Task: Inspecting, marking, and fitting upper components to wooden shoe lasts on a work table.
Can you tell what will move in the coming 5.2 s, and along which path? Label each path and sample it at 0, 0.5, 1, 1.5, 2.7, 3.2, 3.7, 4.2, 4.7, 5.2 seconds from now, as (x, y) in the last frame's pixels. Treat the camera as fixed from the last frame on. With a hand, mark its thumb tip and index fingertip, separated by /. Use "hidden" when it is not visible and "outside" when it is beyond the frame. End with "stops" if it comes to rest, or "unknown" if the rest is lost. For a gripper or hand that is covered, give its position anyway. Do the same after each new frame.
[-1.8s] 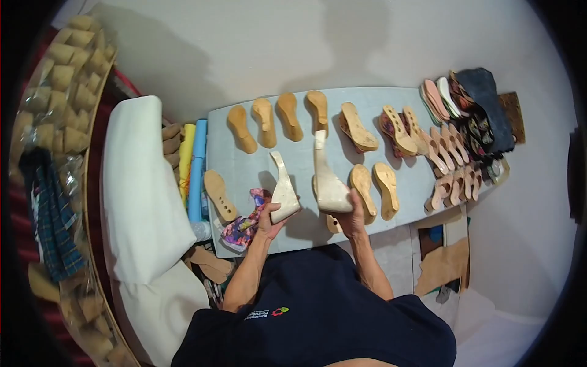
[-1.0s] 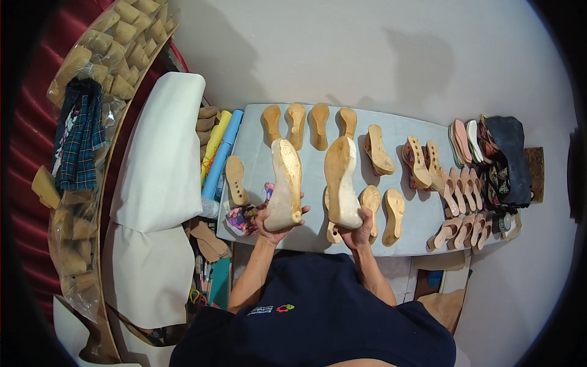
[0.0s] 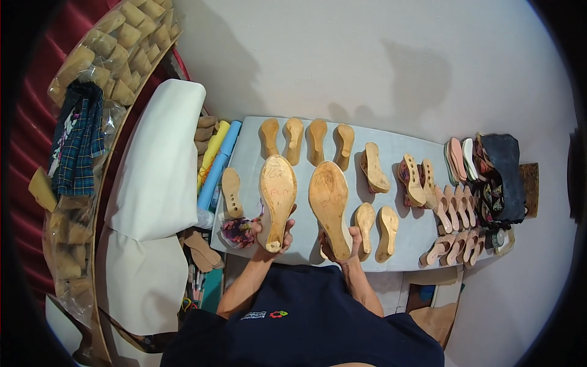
pale wooden wedge sole with heel tip: (277, 200) (280, 200) (274, 200) (285, 188) (256, 198) (266, 191) (285, 188) stops
pale wooden wedge sole: (330, 207) (322, 195) (321, 196) (307, 184) (289, 177) (299, 171) (287, 176) (294, 178) stops
white-sided wooden wedge sole: (232, 193) (232, 193) (232, 193) (232, 193) (232, 193) (232, 193) (232, 193) (230, 190) (261, 203) (270, 210)
stained wooden wedge sole: (327, 243) (327, 243) (327, 243) (327, 243) (327, 243) (327, 243) (327, 243) (332, 221) (314, 210) (325, 219)
left hand: (255, 230)/(294, 204) (254, 230)/(297, 208) (251, 230)/(288, 207) (301, 205)/(285, 193) (245, 216)/(273, 208) (252, 209)/(277, 200) (294, 201)/(282, 194) (231, 201)/(225, 190) (240, 227)/(272, 213) (247, 230)/(278, 219)
right hand: (353, 227)/(323, 221) (350, 222)/(320, 220) (349, 220)/(320, 215) (305, 204)/(319, 200) (339, 222)/(315, 224) (332, 216)/(315, 209) (302, 208)/(315, 202) (332, 239)/(340, 225) (334, 233)/(310, 218) (344, 242)/(315, 231)

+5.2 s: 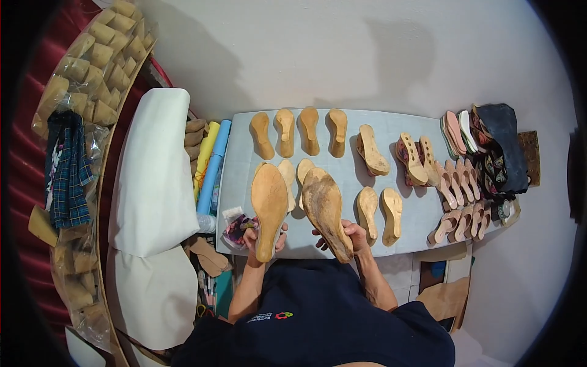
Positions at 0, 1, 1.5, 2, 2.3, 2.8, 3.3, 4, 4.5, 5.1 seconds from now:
white-sided wooden wedge sole: (269, 208) (291, 211) (291, 211) (288, 206) (289, 205) (282, 211) (280, 217) (291, 212) (301, 214) (306, 213)
stained wooden wedge sole: (326, 211) (321, 206) (317, 204) (314, 202) (312, 201) (311, 209) (322, 207) (343, 202) (338, 211) (334, 211)
left hand: (249, 231)/(279, 216) (289, 215)/(296, 202) (292, 213)/(299, 201) (289, 214)/(295, 198) (289, 214)/(296, 199) (278, 225)/(285, 209) (267, 215)/(278, 201) (274, 213)/(287, 204) (304, 211)/(299, 197) (314, 213)/(307, 197)
right hand: (348, 232)/(318, 223) (330, 219)/(325, 202) (327, 219)/(321, 202) (325, 219)/(318, 201) (322, 221)/(318, 202) (325, 231)/(316, 209) (333, 226)/(330, 198) (354, 213)/(340, 202) (340, 214)/(349, 193) (334, 216)/(344, 191)

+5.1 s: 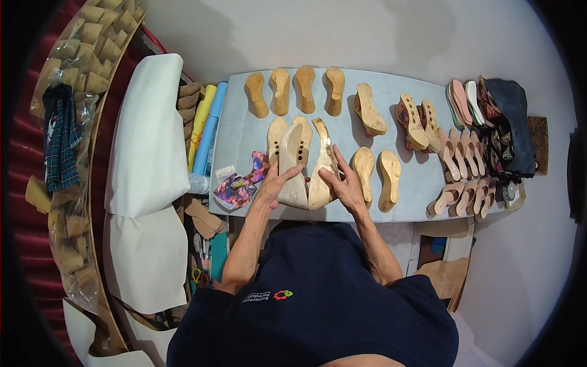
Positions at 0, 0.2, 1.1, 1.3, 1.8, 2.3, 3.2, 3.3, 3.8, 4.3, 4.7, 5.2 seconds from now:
white-sided wooden wedge sole: (292, 168) (292, 169) (292, 167) (291, 164) (284, 157) (271, 158) (282, 209) (284, 207) (290, 213) (295, 206) stops
stained wooden wedge sole: (322, 167) (324, 166) (320, 164) (319, 163) (315, 159) (301, 166) (325, 176) (324, 174) (331, 174) stops
left hand: (301, 168)/(296, 152) (302, 167)/(297, 151) (302, 169)/(296, 150) (303, 166)/(295, 146) (307, 197)/(296, 155) (289, 191)/(284, 169) (277, 212)/(289, 209) (279, 211)/(290, 208) (287, 214)/(292, 208) (295, 206)/(293, 198) (291, 202)/(288, 197) (290, 202)/(284, 197)

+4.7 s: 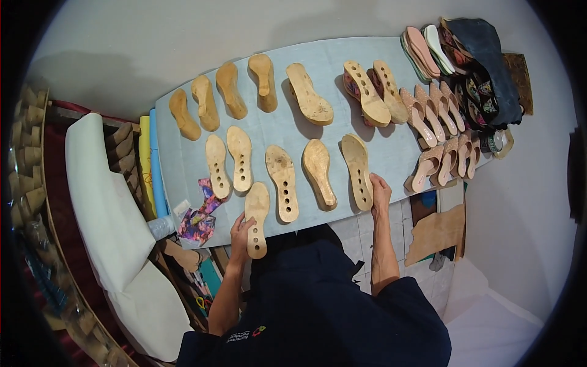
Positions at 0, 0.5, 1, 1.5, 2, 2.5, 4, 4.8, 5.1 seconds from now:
white-sided wooden wedge sole: (257, 220) (255, 218) (255, 219) (256, 216) (255, 216) (256, 216) (258, 217) (256, 238) (242, 251)
stained wooden wedge sole: (283, 183) (283, 183) (283, 183) (283, 183) (283, 183) (283, 183) (283, 183) (290, 181) (257, 188)
tan wooden wedge sole with holes: (319, 172) (319, 172) (319, 172) (318, 170) (327, 172) (327, 173) (329, 184) (314, 192) (314, 192)
left hand: (252, 220)/(250, 212) (252, 218)/(246, 213) (252, 218)/(247, 212) (253, 216)/(248, 211) (253, 216)/(248, 210) (253, 216)/(247, 210) (256, 217)/(251, 210) (249, 233)/(259, 228) (220, 239)/(248, 235)
right hand: (371, 176)/(368, 175) (368, 180)/(373, 173) (369, 180)/(372, 169) (317, 196)/(323, 178) (331, 197)/(332, 180) (334, 199)/(337, 185) (346, 210)/(352, 205) (300, 198)/(300, 185) (291, 207)/(281, 194)

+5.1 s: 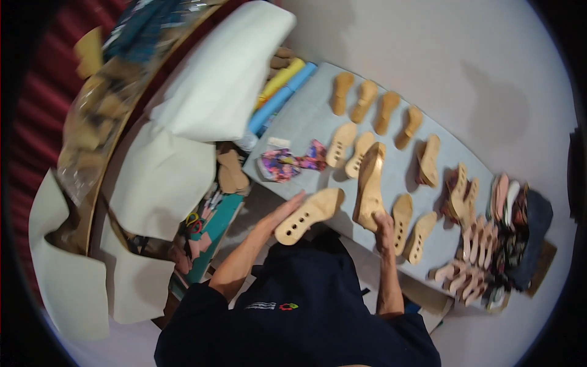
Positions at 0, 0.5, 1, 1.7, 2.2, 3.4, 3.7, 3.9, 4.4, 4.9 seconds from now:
white-sided wooden wedge sole: (309, 216) (278, 247) (87, 212) (89, 197) (97, 184) (85, 203) stops
stained wooden wedge sole: (370, 186) (248, 260) (104, 247) (64, 175) (78, 164) (64, 191) (64, 191) (64, 191) hidden hidden
yellow-brown wooden wedge sole: (89, 52) (89, 52) (89, 52) (89, 52) (83, 62) (63, 230) (73, 228) (80, 226) stops
left hand: (304, 192)/(320, 210) (249, 238)/(272, 246) (100, 261)/(111, 226) (53, 185)/(61, 171) (67, 168)/(74, 162) (30, 228)/(29, 214) (46, 239)/(39, 219) (47, 248)/(34, 228) (105, 274)/(87, 243) (241, 242)/(242, 237)
right hand: (379, 218)/(373, 205) (275, 250)/(245, 240) (163, 262)/(152, 243) (87, 66)/(92, 31) (89, 56)/(90, 31) (87, 250)/(74, 248) (87, 237)/(72, 228) (95, 251)/(79, 240) (68, 195)/(58, 195) (194, 190)/(180, 185)

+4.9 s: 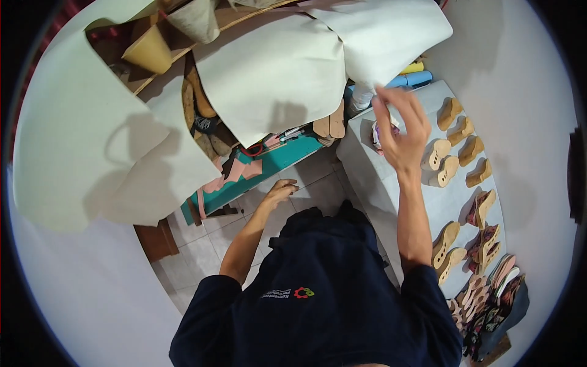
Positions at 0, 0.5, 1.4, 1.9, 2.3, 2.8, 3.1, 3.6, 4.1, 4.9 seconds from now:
pale wooden wedge sole with heel tip: (437, 154) (437, 154) (437, 154) (437, 154) (437, 154) (437, 154) (437, 154) (437, 154) (436, 149) (457, 168)
pale wooden wedge sole: (446, 172) (446, 172) (446, 172) (446, 172) (446, 172) (446, 172) (446, 172) (446, 172) (442, 169) (455, 139)
white marker pen: hidden hidden hidden (289, 139) (364, 197) (427, 222) (474, 245) (469, 240) (462, 246) (464, 242)
black marker cap: hidden hidden hidden hidden (355, 183) (427, 218) (443, 213) (438, 206) (447, 206) (447, 206)
left hand: (298, 187)/(296, 183) (294, 144)/(292, 136) (288, 141)/(286, 134) (289, 144)/(284, 135) (352, 191)/(351, 184) (411, 219)/(400, 218) (428, 218)/(414, 225) (423, 212)/(423, 201) (428, 192)/(435, 168) (432, 134)/(449, 143)
right hand: (379, 105)/(378, 90) (405, 239)/(409, 232) (392, 240)/(398, 230) (381, 229)/(385, 221) (366, 211)/(377, 195) (436, 215)/(422, 216) (478, 240)/(469, 237) (472, 231)/(470, 227) (466, 236)/(464, 235) (468, 232)/(467, 230)

